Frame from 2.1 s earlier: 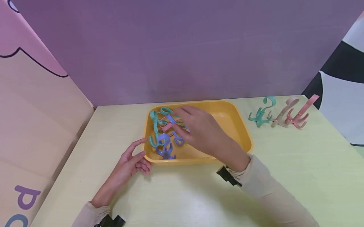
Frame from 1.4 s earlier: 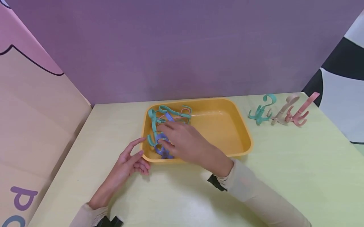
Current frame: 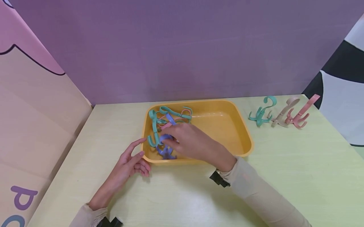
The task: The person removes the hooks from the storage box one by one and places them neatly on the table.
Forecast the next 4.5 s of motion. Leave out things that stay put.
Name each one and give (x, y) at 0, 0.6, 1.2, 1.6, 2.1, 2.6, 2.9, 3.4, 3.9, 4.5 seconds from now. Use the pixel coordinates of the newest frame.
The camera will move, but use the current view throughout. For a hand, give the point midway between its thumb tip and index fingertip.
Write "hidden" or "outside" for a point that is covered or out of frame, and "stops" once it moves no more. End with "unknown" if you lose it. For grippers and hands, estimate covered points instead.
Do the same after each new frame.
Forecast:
blue plastic four-prong hook: (166, 148) (171, 141) (179, 134) (188, 133) (197, 138) (209, 138) (217, 137) (233, 125) (253, 115) hidden
right hand: (171, 140) (175, 130) (181, 124) (192, 121) (200, 127) (216, 127) (225, 126) (240, 113) (263, 102) unknown

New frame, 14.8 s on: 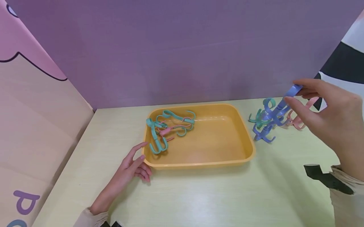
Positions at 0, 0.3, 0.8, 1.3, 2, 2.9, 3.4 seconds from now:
blue plastic four-prong hook: (283, 105) (291, 105) (301, 118) (287, 124) (282, 127) (278, 131) (278, 131)
right hand: (293, 93) (304, 91) (307, 102) (291, 111) (288, 114) (284, 102) unknown

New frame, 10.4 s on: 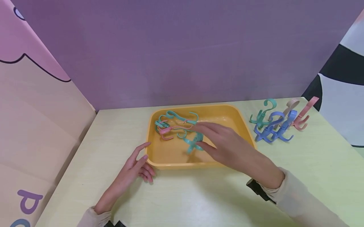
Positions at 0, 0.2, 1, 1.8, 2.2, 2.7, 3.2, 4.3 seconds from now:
teal plastic four-prong hook: (195, 142) (200, 141) (229, 129) (268, 121) (287, 116) (306, 108) (317, 105) (316, 119)
right hand: (201, 136) (207, 136) (239, 125) (277, 111) (295, 101) (319, 91) (335, 85) (326, 104)

